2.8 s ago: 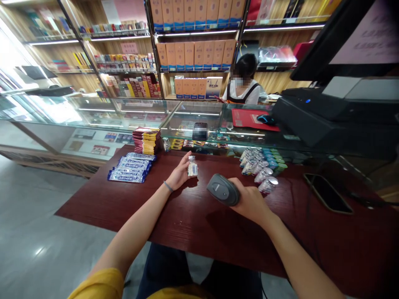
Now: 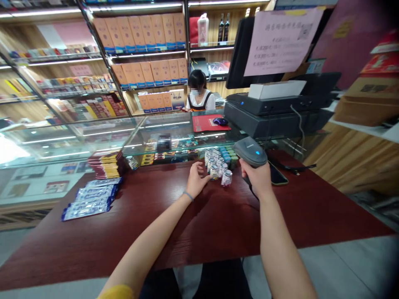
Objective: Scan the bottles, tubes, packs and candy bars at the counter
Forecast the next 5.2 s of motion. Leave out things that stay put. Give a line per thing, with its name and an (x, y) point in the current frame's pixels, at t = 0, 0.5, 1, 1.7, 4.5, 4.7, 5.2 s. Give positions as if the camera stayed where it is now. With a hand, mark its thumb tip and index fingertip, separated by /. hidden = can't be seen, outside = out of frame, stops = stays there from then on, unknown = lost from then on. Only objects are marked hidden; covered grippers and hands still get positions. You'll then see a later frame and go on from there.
gray handheld barcode scanner: (251, 153) (225, 156) (199, 174) (199, 176) hidden (230, 146) (179, 159)
small silver-capped candy bottle: (132, 163) (132, 163) (132, 164) (134, 166) (214, 181) stops
left hand: (211, 177)/(202, 164) (149, 171)/(142, 166) (139, 167)/(127, 162) (139, 168)/(133, 164) (209, 183)/(201, 169) (182, 175)/(177, 165) (127, 173)/(123, 167)
right hand: (239, 159)/(246, 161) (215, 165)/(221, 165) (193, 182)/(196, 175) (194, 186)/(196, 176) unknown

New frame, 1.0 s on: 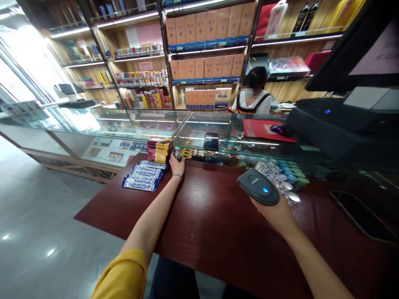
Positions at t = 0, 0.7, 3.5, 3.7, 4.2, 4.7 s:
gray handheld barcode scanner: (259, 188) (257, 189) hidden (324, 166) (241, 164) (224, 177)
small silver-capped candy bottle: (178, 154) (180, 157) (272, 200) stops
left hand: (184, 159)/(174, 151) (184, 159)/(179, 155) (264, 200)/(256, 181) (234, 181)/(229, 168) (178, 162)/(175, 156) (162, 153)/(165, 142)

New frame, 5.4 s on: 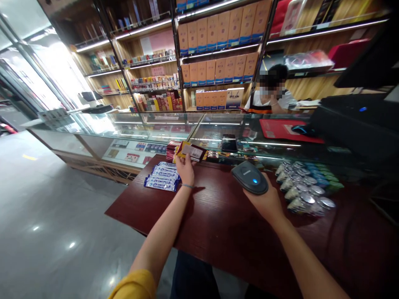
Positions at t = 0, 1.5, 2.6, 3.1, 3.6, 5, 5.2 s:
gray handheld barcode scanner: (250, 178) (296, 167) (343, 170) (304, 169) hidden (234, 187) (235, 186)
red and yellow candy pack: hidden (232, 177) (264, 173) stops
red and yellow candy pack: hidden (180, 145) (180, 145) (180, 145) (179, 145) (202, 163) (202, 163)
right hand: (244, 187)/(250, 178) (281, 174)/(287, 170) (319, 172)/(326, 174) (287, 174)/(292, 177) unknown

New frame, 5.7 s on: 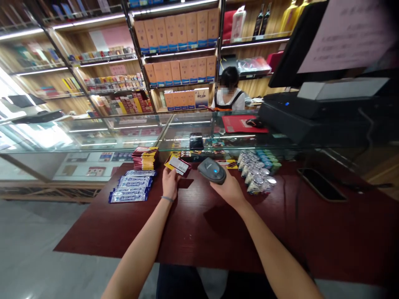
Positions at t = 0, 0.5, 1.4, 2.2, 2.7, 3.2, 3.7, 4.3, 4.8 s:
gray handheld barcode scanner: (212, 171) (258, 155) (283, 154) (229, 164) (217, 171) (209, 177) (202, 182) (204, 180) (227, 164)
red and yellow candy pack: (178, 164) (215, 166) (234, 162) (226, 164) (219, 165) (219, 165) (219, 165) (219, 165) hidden
red and yellow candy pack: (146, 151) (146, 151) (146, 151) (146, 151) (148, 153) (155, 157) (172, 167) (173, 166) (188, 166)
left hand: (176, 168)/(173, 166) (213, 172)/(212, 170) (234, 171)/(235, 166) (168, 162)/(169, 153) (152, 160)/(156, 153) (151, 160)/(149, 158) (167, 169)/(166, 167) (171, 169)/(168, 166) (187, 168)/(185, 165)
right hand: (211, 181)/(214, 172) (247, 161)/(251, 162) (267, 158)/(270, 168) (221, 172)/(226, 174) (211, 179)/(216, 178) unknown

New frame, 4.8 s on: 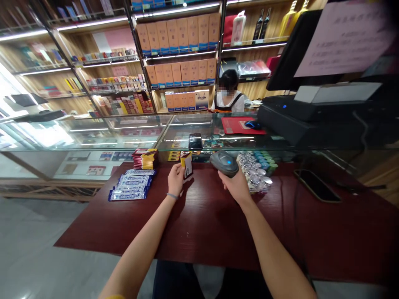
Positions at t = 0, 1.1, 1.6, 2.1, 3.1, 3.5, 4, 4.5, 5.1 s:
gray handheld barcode scanner: (224, 164) (276, 156) (268, 156) (225, 164) (209, 173) (201, 180) (198, 184) (203, 177) (250, 158)
red and yellow candy pack: (186, 165) (227, 162) stops
red and yellow candy pack: (145, 153) (145, 153) (145, 153) (145, 153) (150, 151) (170, 166) (171, 167) (175, 167) (200, 160)
left hand: (186, 167)/(184, 165) (232, 167)/(235, 165) (229, 171)/(230, 164) (165, 161)/(168, 155) (148, 156)/(146, 153) (167, 168)/(166, 166) (167, 169)/(166, 164) (175, 170)/(172, 167) (198, 164)/(199, 161)
right hand: (218, 172)/(224, 167) (260, 159)/(262, 169) (252, 159)/(255, 170) (216, 171)/(221, 177) (202, 182)/(208, 175) (203, 189)/(204, 180) (201, 194)/(201, 184) (203, 187)/(206, 178) (239, 163)/(242, 169)

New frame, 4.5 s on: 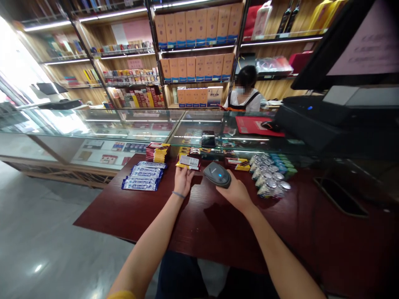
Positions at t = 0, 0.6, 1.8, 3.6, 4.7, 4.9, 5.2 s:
gray handheld barcode scanner: (217, 174) (271, 159) (311, 161) (229, 172) (223, 174) (240, 167) (278, 160)
red and yellow candy pack: (188, 162) (213, 158) (242, 161) stops
red and yellow candy pack: (158, 147) (158, 147) (158, 147) (172, 151) (184, 160) (190, 160) (211, 157)
left hand: (188, 165)/(185, 162) (211, 161)/(212, 158) (242, 170)/(247, 164) (169, 155)/(169, 153) (183, 164)/(181, 161) (189, 162)/(187, 161) (210, 162)/(210, 159)
right hand: (217, 185)/(219, 176) (259, 164)/(261, 170) (289, 162)/(290, 173) (221, 179)/(228, 180) (220, 185)/(223, 175) (236, 174)/(240, 176) (263, 165)/(265, 175)

